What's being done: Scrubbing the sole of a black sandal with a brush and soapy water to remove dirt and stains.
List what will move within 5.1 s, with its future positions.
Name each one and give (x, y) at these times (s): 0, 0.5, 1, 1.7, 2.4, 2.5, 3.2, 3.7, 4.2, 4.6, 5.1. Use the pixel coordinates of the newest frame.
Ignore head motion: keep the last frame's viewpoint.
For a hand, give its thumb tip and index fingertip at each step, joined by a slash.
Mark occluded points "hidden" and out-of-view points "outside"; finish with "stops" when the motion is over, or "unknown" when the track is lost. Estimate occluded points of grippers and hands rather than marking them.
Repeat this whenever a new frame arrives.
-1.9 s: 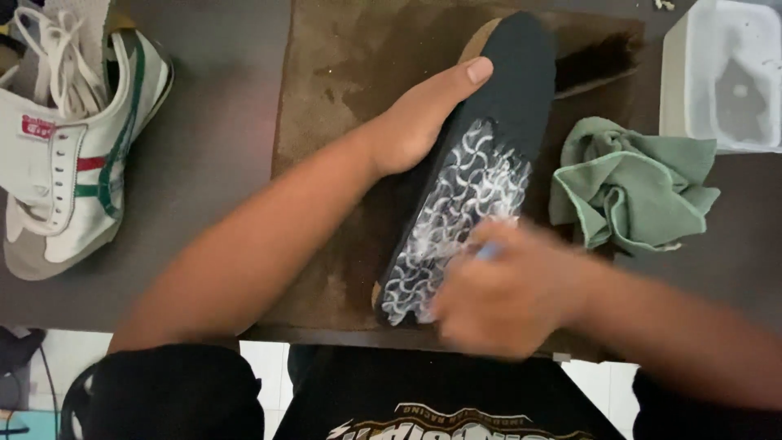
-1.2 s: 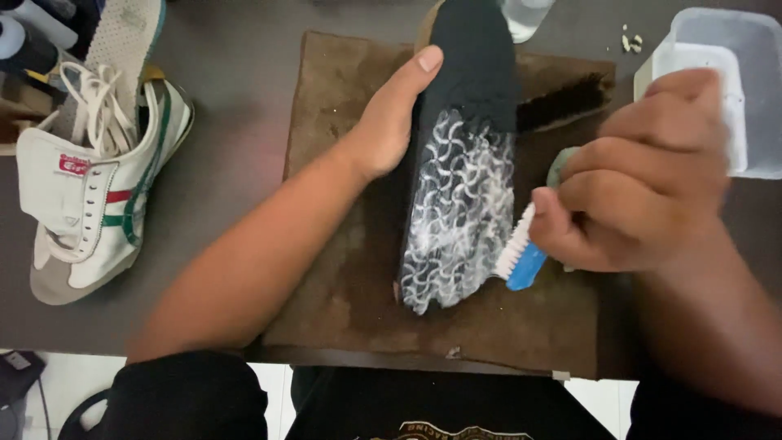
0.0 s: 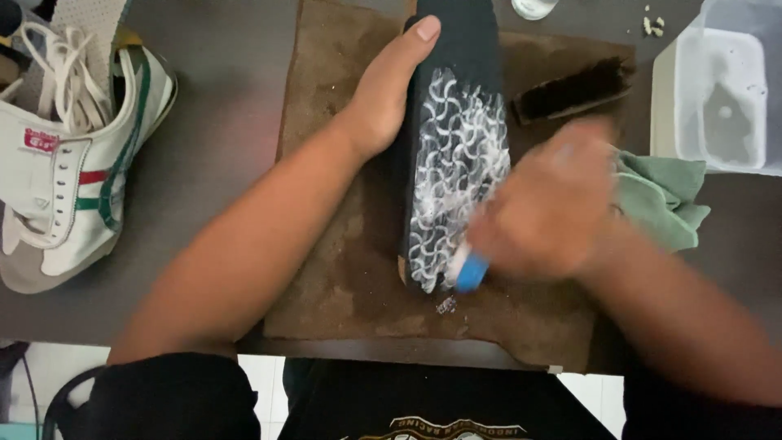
black sandal: (457, 137) (457, 136) (460, 138) (457, 131) (459, 127) (458, 132) (451, 132) (457, 146) (451, 149) (449, 148) (442, 149)
blue scrub brush with white bristles: (470, 265) (453, 280) (442, 325) (426, 336) (409, 325) (423, 328) (426, 300) (481, 193) (483, 259) (500, 281) (497, 247)
left hand: (432, 30)/(467, 38) (433, 25)/(469, 49) (433, 34)/(455, 25) (429, 30)/(466, 37) (437, 25)/(477, 51) (435, 25)/(477, 42) (427, 22)/(479, 42) (436, 32)/(473, 55) (450, 23)/(474, 50) (448, 29)/(470, 49) (429, 31)/(453, 43)
right hand: (485, 210)/(512, 240) (467, 213)/(494, 247) (425, 257)/(459, 286) (410, 268)/(434, 300) (397, 252)/(410, 267) (403, 252)/(431, 273) (392, 213)/(426, 236) (472, 109)/(491, 143) (470, 178)/(499, 195) (483, 220)/(506, 231) (489, 197)/(527, 210)

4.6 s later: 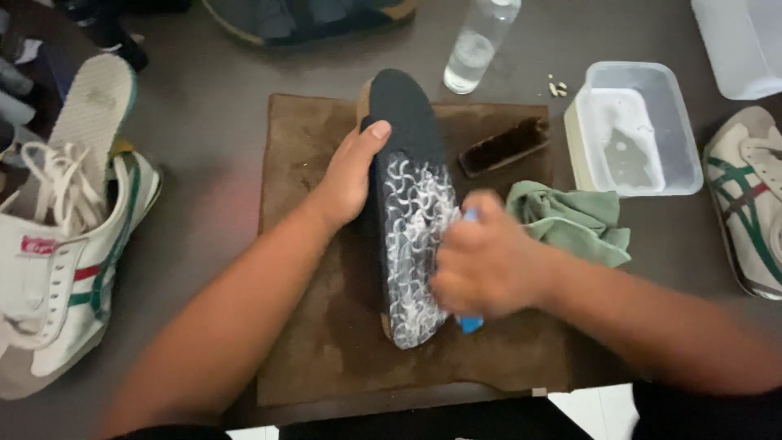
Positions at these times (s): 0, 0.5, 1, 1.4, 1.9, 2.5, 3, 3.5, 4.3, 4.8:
blue scrub brush with white bristles: (468, 318) (461, 288) (444, 347) (451, 352) (463, 266) (475, 312) (473, 205) (481, 277) (432, 223) (408, 255)
left hand: (394, 119)/(414, 128) (379, 119)/(400, 124) (378, 125)/(411, 139) (380, 128)/(411, 144) (379, 127)/(407, 148) (384, 126)/(407, 129) (376, 133)/(402, 126) (383, 135)/(412, 133) (369, 121)/(417, 112) (380, 133)/(391, 140)
right hand: (445, 267)/(466, 273) (447, 247)/(480, 253) (439, 279)/(457, 305) (419, 266)/(454, 295) (445, 205)/(472, 227) (443, 256)/(470, 257) (451, 152)/(474, 166) (425, 207)/(452, 223) (400, 156)/(438, 184) (355, 182)/(384, 181)

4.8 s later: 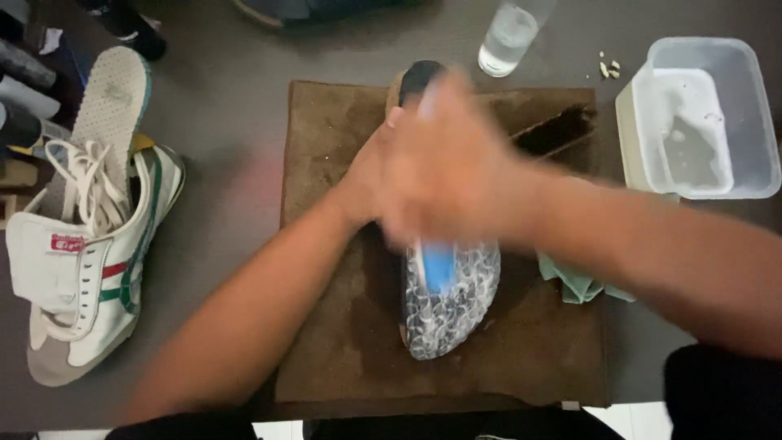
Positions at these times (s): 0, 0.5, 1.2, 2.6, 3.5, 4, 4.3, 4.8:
blue scrub brush with white bristles: (435, 265) (435, 276) (466, 286) (499, 275) (465, 374) (483, 271) (466, 316) (448, 367)
left hand: (407, 120)/(419, 128) (408, 114)/(419, 146) (404, 112)/(445, 129) (399, 111)/(444, 111) (407, 112)/(450, 122) (405, 111)/(444, 125) (408, 112)/(449, 114) (403, 112)/(440, 119)
right hand: (379, 183)/(411, 182) (389, 195)/(432, 224) (438, 211)/(478, 247) (484, 223)/(514, 235) (442, 309)/(470, 331) (456, 203)/(499, 235) (459, 249)/(481, 278) (445, 290)/(468, 304)

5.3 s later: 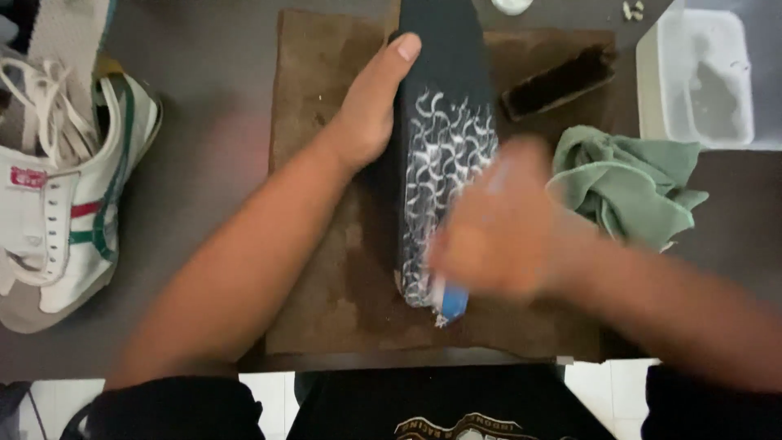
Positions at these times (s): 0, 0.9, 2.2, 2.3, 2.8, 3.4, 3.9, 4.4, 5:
black sandal: (445, 142) (448, 145) (440, 151) (442, 150) (448, 150) (440, 158) (445, 160) stops
blue scrub brush with white bristles: (450, 298) (417, 332) (415, 229) (420, 289) (419, 143) (456, 232) (490, 169) (502, 228) (483, 220)
left hand: (412, 44)/(448, 57) (415, 44)/(435, 70) (411, 59)/(409, 90) (412, 60)/(412, 95) (427, 88)/(432, 72) (405, 38)/(457, 55) (418, 46)/(442, 82) (434, 48)/(434, 85) (430, 57)/(454, 80)
right hand: (446, 234)/(475, 262) (421, 234)/(426, 269) (410, 142)/(428, 177) (410, 170)/(421, 211) (394, 57)/(422, 71) (413, 154)/(445, 170) (468, 72)/(506, 98) (463, 133)/(512, 146) (468, 97)/(495, 129)

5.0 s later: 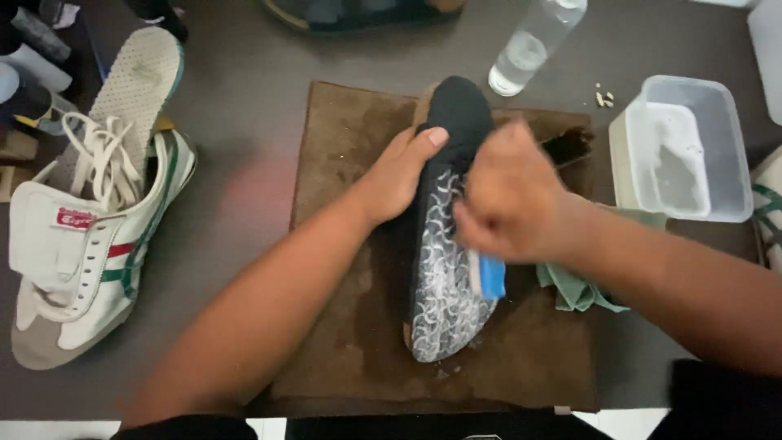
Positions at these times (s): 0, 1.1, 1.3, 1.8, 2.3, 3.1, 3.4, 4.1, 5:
blue scrub brush with white bristles: (487, 274) (503, 268) (482, 216) (464, 245) (445, 248) (456, 212) (448, 225) (481, 182) (475, 285)
left hand: (442, 132)/(460, 151) (452, 138)/(467, 151) (445, 135)/(469, 142) (440, 131)/(462, 152) (428, 130)/(453, 145) (435, 135)/(465, 151) (437, 132)/(457, 161) (438, 130)/(472, 146) (437, 131)/(428, 162)
right hand: (476, 170)/(498, 197) (474, 186)/(517, 202) (468, 123)/(497, 150) (428, 164)/(462, 184) (417, 149)/(442, 170) (438, 121)/(462, 151) (443, 126)/(474, 156) (479, 103)/(518, 130) (444, 216)/(487, 228)

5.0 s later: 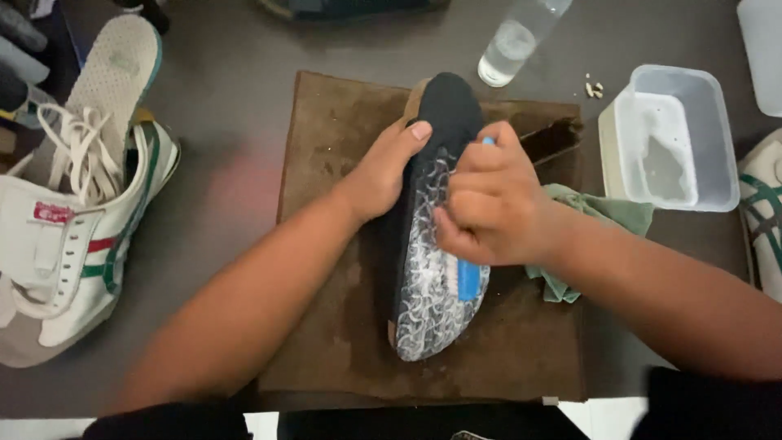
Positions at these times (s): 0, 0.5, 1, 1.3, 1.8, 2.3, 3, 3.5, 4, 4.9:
blue scrub brush with white bristles: (464, 276) (486, 212) (474, 328) (480, 329) (478, 272) (417, 355) (399, 325) (411, 284) (432, 361) (470, 312)
left hand: (426, 120)/(418, 151) (423, 122)/(451, 132) (426, 120)/(459, 135) (427, 120)/(450, 142) (428, 123)/(461, 129) (423, 127)/(452, 135) (421, 141)/(417, 161) (422, 134)/(429, 151) (421, 133)/(437, 153) (422, 138)/(442, 144)
right hand: (433, 207)/(477, 218) (479, 125)/(520, 149) (462, 275)/(489, 301) (472, 255)/(504, 278) (481, 199)/(506, 232) (393, 273)/(424, 291) (377, 246)/(401, 269) (411, 204)/(437, 226) (419, 304)/(446, 324) (470, 239)/(502, 254)

